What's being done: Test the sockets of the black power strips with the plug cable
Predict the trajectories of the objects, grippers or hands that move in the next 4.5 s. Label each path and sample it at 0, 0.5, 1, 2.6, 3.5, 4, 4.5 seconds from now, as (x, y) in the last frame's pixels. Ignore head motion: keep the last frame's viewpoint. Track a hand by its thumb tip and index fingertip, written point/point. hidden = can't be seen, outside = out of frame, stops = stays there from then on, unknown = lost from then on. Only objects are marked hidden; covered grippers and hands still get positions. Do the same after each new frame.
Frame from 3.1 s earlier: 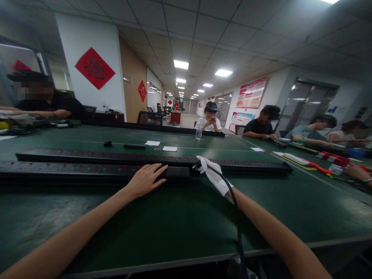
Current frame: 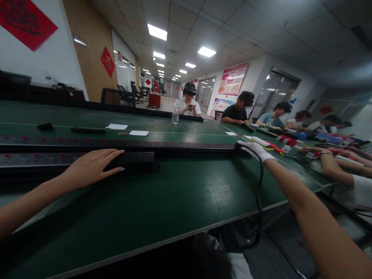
long black power strip: (41, 163) (41, 163) outside outside outside (48, 145) (48, 145)
long black power strip: (131, 147) (131, 147) hidden (93, 173) (71, 185) (52, 184) (12, 182)
left hand: (121, 168)/(123, 150) (125, 165)/(123, 149) (126, 171)/(119, 154) (96, 129)/(86, 126) unknown

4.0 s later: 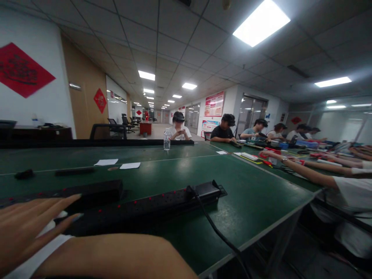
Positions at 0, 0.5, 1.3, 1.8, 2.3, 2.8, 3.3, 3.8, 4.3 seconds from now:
black plug cable: (212, 225) (212, 225) (212, 225) (212, 225) (212, 225) (177, 245) (177, 241) (175, 232) (177, 233)
long black power strip: (36, 246) (18, 247) (79, 226) (72, 229) (36, 239) outside stops

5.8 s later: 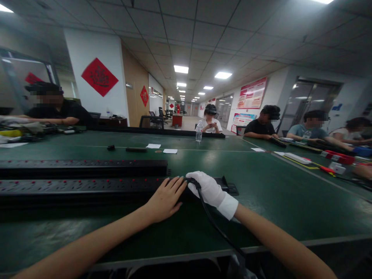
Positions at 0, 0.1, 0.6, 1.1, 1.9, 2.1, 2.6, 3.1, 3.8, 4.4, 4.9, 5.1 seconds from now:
black plug cable: (209, 216) (209, 218) (209, 218) (206, 216) (207, 215) (208, 214) (207, 213) (207, 210) (203, 206) (223, 210) (239, 205) (240, 206)
long black power strip: (90, 189) (90, 189) (90, 189) (90, 189) (90, 189) (90, 189) (90, 189) (81, 191) (83, 179) (111, 181) (123, 184) (119, 185)
left hand: (181, 202)/(188, 183) (181, 202)/(188, 183) (179, 199)/(188, 184) (180, 197)/(182, 179) (179, 197)/(182, 180) (180, 196)/(183, 179) (169, 188)/(165, 173) (108, 179)/(113, 172) (117, 173)/(120, 170) (138, 175)/(139, 167) (179, 186)/(177, 172) (203, 193)/(203, 175)
right hand: (192, 185)/(188, 177) (192, 185)/(188, 177) (192, 185)/(188, 177) (192, 185)/(188, 177) (192, 184)/(189, 180) (192, 183)/(190, 181) (191, 182)/(190, 182) (191, 180)/(189, 180) (187, 175)/(188, 175) (207, 177)/(206, 179) (220, 178)/(218, 179) (219, 177)/(217, 179)

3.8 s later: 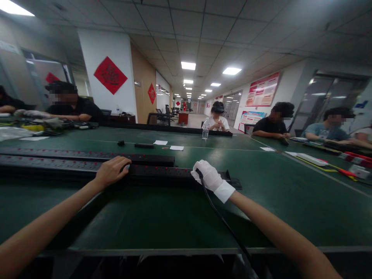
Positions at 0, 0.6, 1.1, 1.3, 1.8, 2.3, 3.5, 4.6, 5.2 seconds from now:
black plug cable: (210, 202) (231, 208) (249, 203) (250, 205) (249, 204) (251, 203) (253, 206) (271, 205) (263, 197)
long black power strip: (99, 170) (123, 174) (134, 176) (131, 177) stops
left hand: (128, 166)/(130, 163) (147, 169)/(148, 161) (187, 181)/(185, 167) (211, 189)/(211, 172) (213, 190)/(215, 174) (212, 190)/(214, 175) (212, 190)/(214, 175) (212, 190)/(213, 175) (212, 190)/(210, 173)
right hand: (195, 171)/(195, 171) (215, 174)/(214, 175) (228, 175)/(226, 177) (228, 175)/(226, 176) (227, 174)/(225, 176) (227, 174)/(224, 175) (227, 175)/(225, 175) (230, 163)/(226, 168) (214, 167)/(215, 173)

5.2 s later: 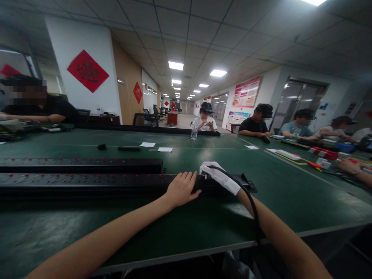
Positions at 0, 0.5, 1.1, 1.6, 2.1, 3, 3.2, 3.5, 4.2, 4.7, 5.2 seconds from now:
black plug cable: (247, 193) (228, 201) (222, 205) stops
right hand: (201, 167)/(202, 173) (202, 172)/(201, 172) (202, 175)/(203, 175) (203, 176)/(202, 175) (203, 176)/(202, 175) (203, 177)/(198, 172) (203, 179)/(197, 173) (204, 180)/(198, 173) (207, 181)/(199, 172) (204, 179)/(198, 172) (209, 182)/(200, 173)

